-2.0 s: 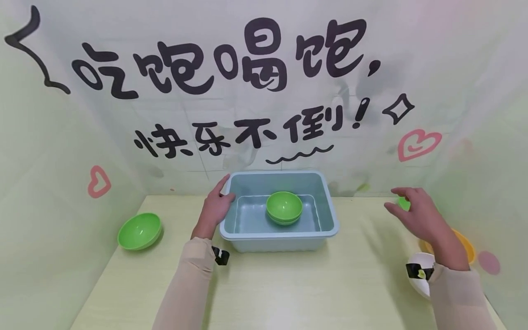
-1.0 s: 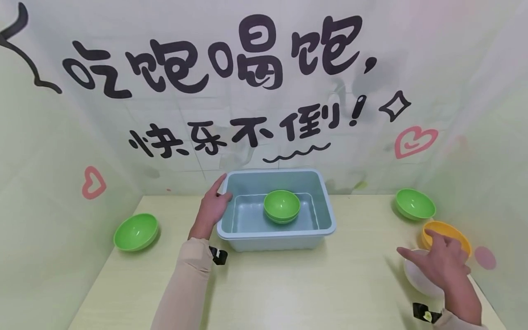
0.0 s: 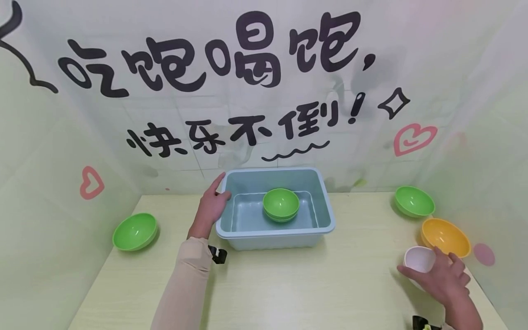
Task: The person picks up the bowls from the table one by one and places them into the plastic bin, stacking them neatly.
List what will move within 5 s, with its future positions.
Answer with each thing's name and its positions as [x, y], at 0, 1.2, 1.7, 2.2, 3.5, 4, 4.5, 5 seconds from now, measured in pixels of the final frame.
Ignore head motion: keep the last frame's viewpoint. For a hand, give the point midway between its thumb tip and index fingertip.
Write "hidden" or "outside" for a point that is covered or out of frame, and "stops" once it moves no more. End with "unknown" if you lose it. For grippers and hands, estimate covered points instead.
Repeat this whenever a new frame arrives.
white bowl: [426, 269] [422, 266] [424, 255] [420, 236] [376, 188] [366, 178] [354, 166] [336, 161]
right hand: [410, 257] [406, 256] [408, 245] [405, 227] [361, 185] [352, 175] [339, 164] [323, 158]

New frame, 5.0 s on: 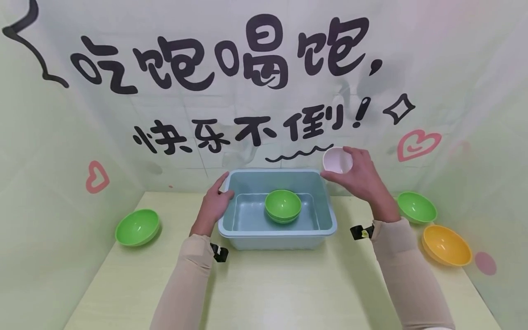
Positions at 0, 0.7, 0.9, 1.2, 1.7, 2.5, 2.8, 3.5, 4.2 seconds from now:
white bowl: [340, 164] [315, 164] [309, 166] [301, 166] [288, 169] [280, 177] [278, 184] [280, 197] [281, 202]
right hand: [327, 161] [302, 161] [296, 164] [287, 165] [275, 168] [265, 177] [263, 185] [264, 198] [266, 203]

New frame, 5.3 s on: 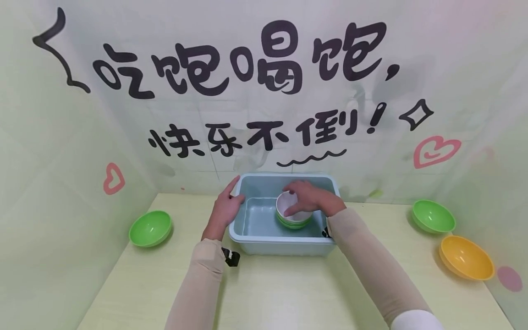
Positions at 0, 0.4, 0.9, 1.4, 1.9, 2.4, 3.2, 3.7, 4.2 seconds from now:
right hand: [277, 203] [277, 186] [289, 169] [312, 162] [342, 168] [371, 179] [413, 209] [437, 226] [442, 238]

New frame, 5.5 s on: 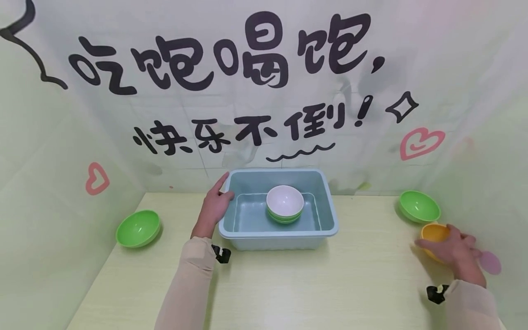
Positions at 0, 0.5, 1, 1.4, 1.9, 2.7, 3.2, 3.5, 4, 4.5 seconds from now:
orange bowl: [444, 244] [444, 244] [446, 239] [448, 224] [436, 197] [396, 166] [358, 166] [342, 163] [319, 166] [295, 168]
right hand: [427, 232] [429, 232] [431, 225] [435, 212] [423, 187] [381, 157] [343, 155] [328, 154] [303, 161] [280, 166]

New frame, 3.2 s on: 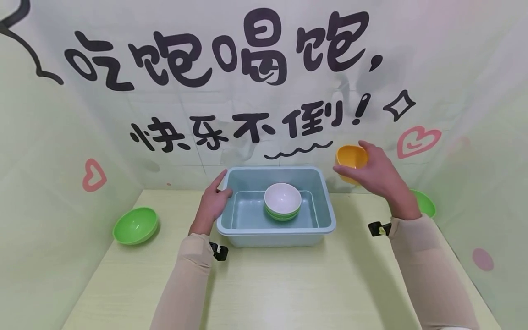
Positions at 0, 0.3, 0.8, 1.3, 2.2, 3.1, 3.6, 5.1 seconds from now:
orange bowl: [356, 163] [340, 160] [317, 164] [293, 165] [278, 178] [278, 191] [281, 196] [283, 198]
right hand: [341, 153] [326, 152] [301, 159] [278, 163] [263, 177] [261, 192] [264, 197] [267, 199]

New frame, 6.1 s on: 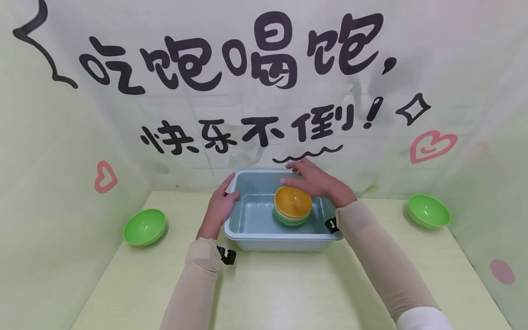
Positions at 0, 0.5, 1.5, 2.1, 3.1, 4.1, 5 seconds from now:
right hand: [277, 175] [291, 170] [337, 162] [369, 163] [410, 190] [418, 206] [412, 207]

